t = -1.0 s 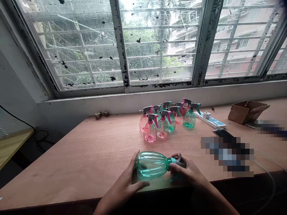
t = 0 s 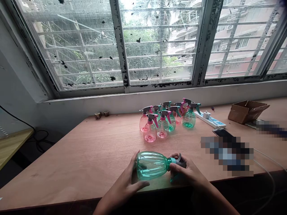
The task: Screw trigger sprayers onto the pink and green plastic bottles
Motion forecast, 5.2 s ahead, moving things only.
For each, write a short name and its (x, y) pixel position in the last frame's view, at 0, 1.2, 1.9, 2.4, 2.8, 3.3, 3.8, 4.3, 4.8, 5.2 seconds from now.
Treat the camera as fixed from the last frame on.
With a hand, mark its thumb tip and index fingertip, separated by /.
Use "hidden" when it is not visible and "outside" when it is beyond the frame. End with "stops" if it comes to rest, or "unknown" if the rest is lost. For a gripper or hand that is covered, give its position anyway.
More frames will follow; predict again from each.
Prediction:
left hand: (147, 182)/(138, 150) (147, 182)/(138, 149) (147, 179)/(138, 148) (145, 178)/(138, 149) (146, 177)/(141, 151) (144, 173)/(139, 150) (146, 178)/(137, 149) (146, 178)/(136, 148) (146, 178)/(138, 149) (144, 175)/(140, 151)

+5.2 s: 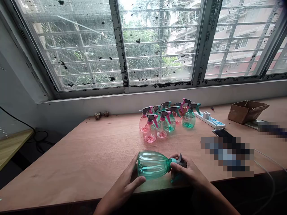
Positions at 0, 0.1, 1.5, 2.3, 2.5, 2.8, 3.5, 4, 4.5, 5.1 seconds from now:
left hand: (144, 176)/(140, 152) (145, 179)/(139, 150) (144, 175)/(140, 152) (145, 178)/(138, 150) (145, 177)/(138, 150) (145, 179)/(141, 152) (146, 179)/(140, 151) (146, 180)/(138, 151) (146, 182)/(139, 151) (144, 175)/(142, 153)

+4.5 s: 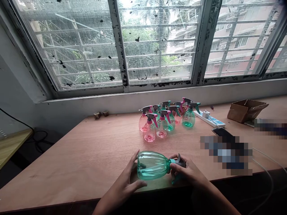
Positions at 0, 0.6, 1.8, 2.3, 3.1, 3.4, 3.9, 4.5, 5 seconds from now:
green plastic bottle: (152, 165) (152, 167) (152, 167) (153, 167) (151, 164) (149, 162) (155, 175) (174, 144) (173, 135)
teal and grey trigger sprayer: (179, 164) (180, 164) (179, 164) (180, 163) (181, 159) (175, 145) (151, 165) (177, 128) (175, 120)
left hand: (145, 182)/(139, 150) (144, 175)/(142, 152) (144, 176)/(142, 153) (145, 182)/(142, 153) (145, 179)/(137, 149) (147, 178)/(143, 154) (154, 194)/(151, 160) (154, 191)/(151, 161) (155, 194)/(154, 168)
right hand: (170, 165)/(169, 163) (170, 166)/(168, 163) (170, 165)/(168, 162) (171, 165)/(169, 162) (190, 148)/(173, 159) (186, 169)/(170, 148) (160, 193)/(160, 156) (173, 151)/(179, 135) (173, 148)/(182, 134)

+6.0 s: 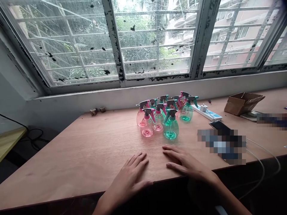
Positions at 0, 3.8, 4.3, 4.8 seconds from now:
green plastic bottle: (170, 129) hidden (115, 145) (109, 138)
teal and grey trigger sprayer: (172, 113) (209, 158) (191, 134) (182, 142)
right hand: (167, 166)/(162, 152) (205, 167)/(191, 157) (194, 138)/(187, 134) (162, 101)/(161, 95)

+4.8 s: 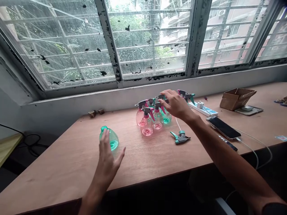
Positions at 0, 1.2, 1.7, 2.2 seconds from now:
pink plastic bottle: (157, 121) hidden hidden (97, 141)
pink and grey trigger sprayer: (159, 106) hidden (182, 129) (180, 127)

